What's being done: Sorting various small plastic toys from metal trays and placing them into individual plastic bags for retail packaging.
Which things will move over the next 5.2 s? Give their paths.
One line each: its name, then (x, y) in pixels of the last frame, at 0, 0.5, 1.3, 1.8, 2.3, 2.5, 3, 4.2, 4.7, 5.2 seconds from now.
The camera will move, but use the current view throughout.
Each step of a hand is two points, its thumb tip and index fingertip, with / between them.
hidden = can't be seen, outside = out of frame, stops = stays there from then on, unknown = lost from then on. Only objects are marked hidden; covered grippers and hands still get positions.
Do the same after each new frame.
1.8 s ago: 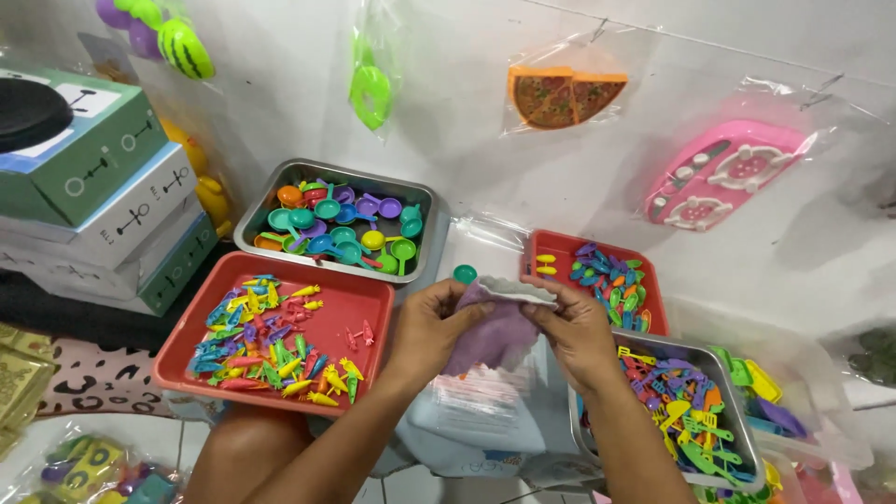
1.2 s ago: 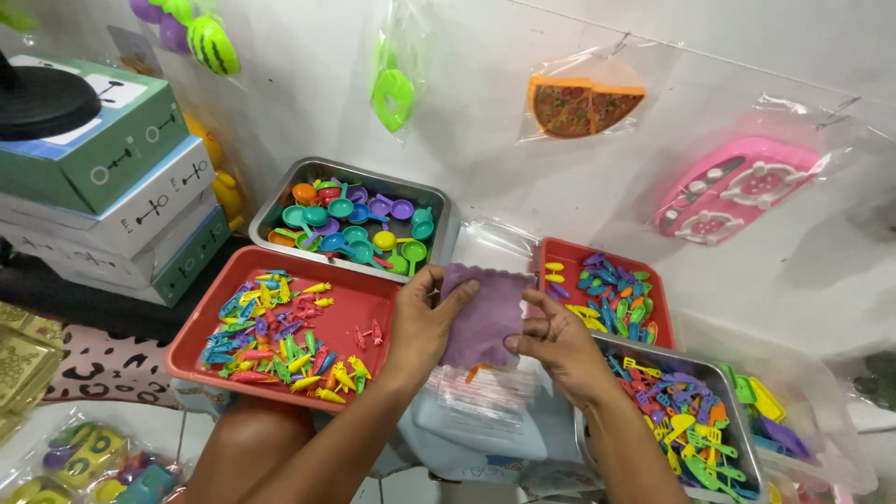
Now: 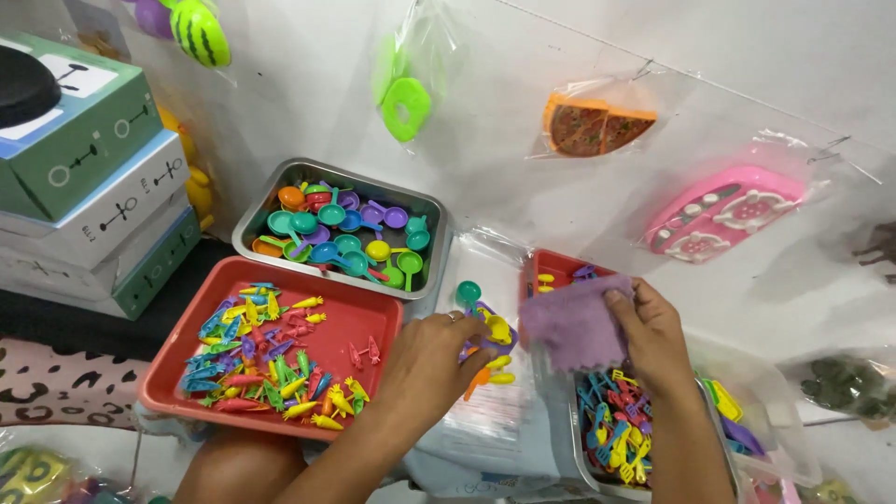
purple fabric pouch: (577, 325) (531, 250) (538, 255) stops
purple toy stove with yellow burners: (494, 330) (494, 330) (496, 290) (513, 348) stops
clear plastic bag: (487, 399) (487, 399) (487, 399) (487, 399) (487, 399) (492, 382) (513, 343) (584, 320) (571, 303) (537, 340)
left hand: (492, 354)/(484, 341) (453, 356)/(448, 336) (460, 389)/(450, 325) (452, 383)/(448, 329) (449, 358)/(473, 329) (479, 349)/(485, 335) (499, 318)/(498, 310) (514, 339)/(516, 287) (546, 369)/(552, 315) (509, 330)/(483, 253)
right hand: (608, 299)/(599, 289) (546, 284)/(571, 247) (488, 338)/(487, 322) (503, 359)/(502, 351) (506, 358)/(499, 351) (507, 351)/(499, 342) (527, 352)/(527, 304) (581, 307)/(584, 298) (543, 326)/(544, 288) (524, 366)/(517, 350)

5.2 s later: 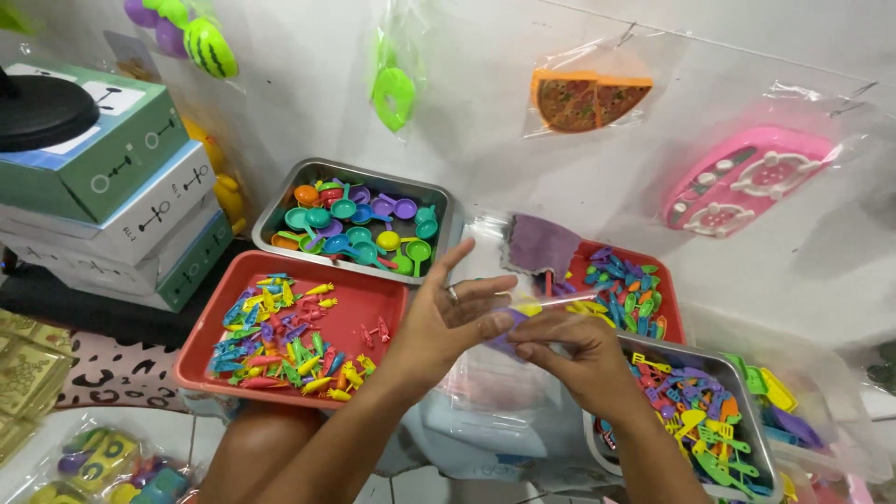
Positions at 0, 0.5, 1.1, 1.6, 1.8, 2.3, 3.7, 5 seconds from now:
purple toy stove with yellow burners: (507, 333) (507, 333) (507, 333) (507, 333) (511, 325) (567, 292) (571, 313) (551, 335)
clear plastic bag: (525, 325) (516, 312) (514, 329) (473, 312) (485, 310) (521, 386) (529, 362) (530, 360)
left hand: (496, 316)/(472, 243) (505, 320)/(520, 302) (514, 334)/(513, 315) (449, 262)/(455, 268) (459, 268)/(467, 276) (491, 355)/(504, 363) (522, 350)/(524, 347) (523, 344)/(523, 339)
right hand: (521, 353)/(513, 338) (526, 353)/(533, 325) (521, 340)/(536, 317) (522, 342)/(518, 287) (509, 356)/(510, 293) (576, 305)/(581, 250) (568, 318)/(594, 271) (537, 319)/(548, 288)

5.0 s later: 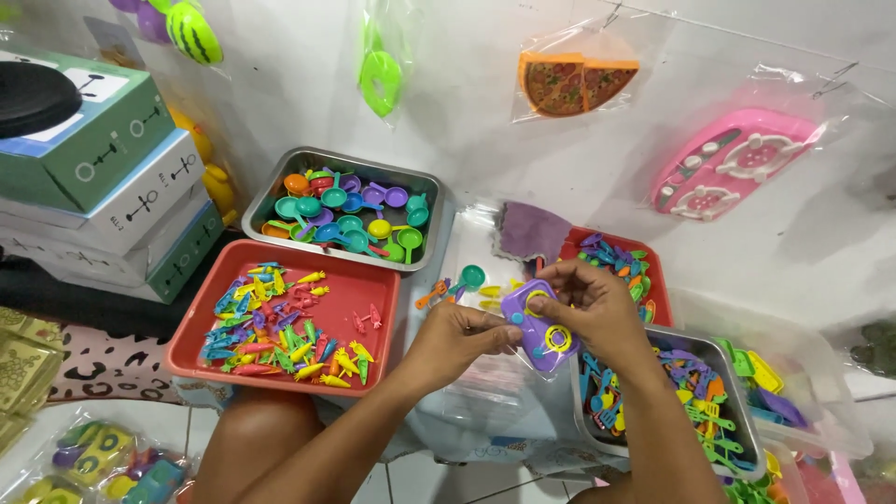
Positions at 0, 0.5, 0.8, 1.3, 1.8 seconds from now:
left hand: (514, 334)/(515, 329) (513, 330)/(515, 324) (511, 323)/(517, 328) (508, 319)/(513, 319) (501, 309)/(513, 328)

